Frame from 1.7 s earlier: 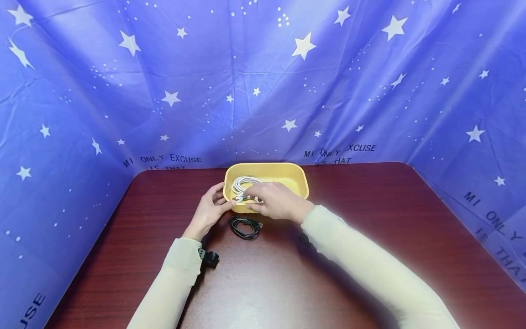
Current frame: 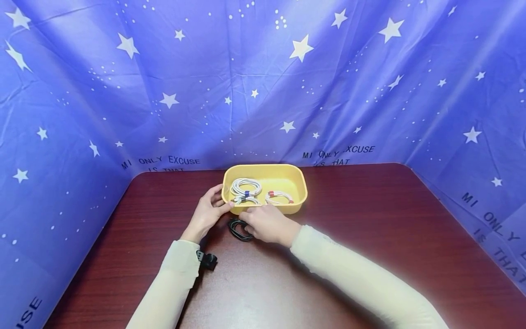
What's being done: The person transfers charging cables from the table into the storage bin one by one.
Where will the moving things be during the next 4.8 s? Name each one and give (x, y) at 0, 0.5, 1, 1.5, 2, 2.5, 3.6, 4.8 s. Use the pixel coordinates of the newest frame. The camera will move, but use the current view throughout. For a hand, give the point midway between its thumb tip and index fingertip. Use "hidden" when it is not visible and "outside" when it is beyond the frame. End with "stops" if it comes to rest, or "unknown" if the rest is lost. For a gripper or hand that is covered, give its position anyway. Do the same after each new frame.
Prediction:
coiled black charging cable: (242, 229) (242, 230) (245, 233) (246, 235) (246, 236) (247, 237) (250, 228) (262, 208)
right hand: (252, 227) (253, 229) (254, 231) (255, 231) (254, 231) (254, 232) (256, 223) (267, 203)

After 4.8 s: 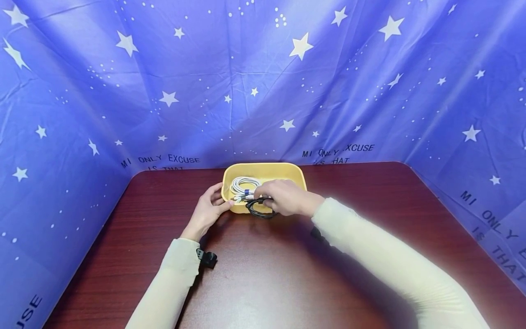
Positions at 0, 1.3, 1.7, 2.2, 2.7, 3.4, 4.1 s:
coiled black charging cable: (261, 207) (272, 186) (274, 183) stops
right hand: (266, 202) (276, 181) stops

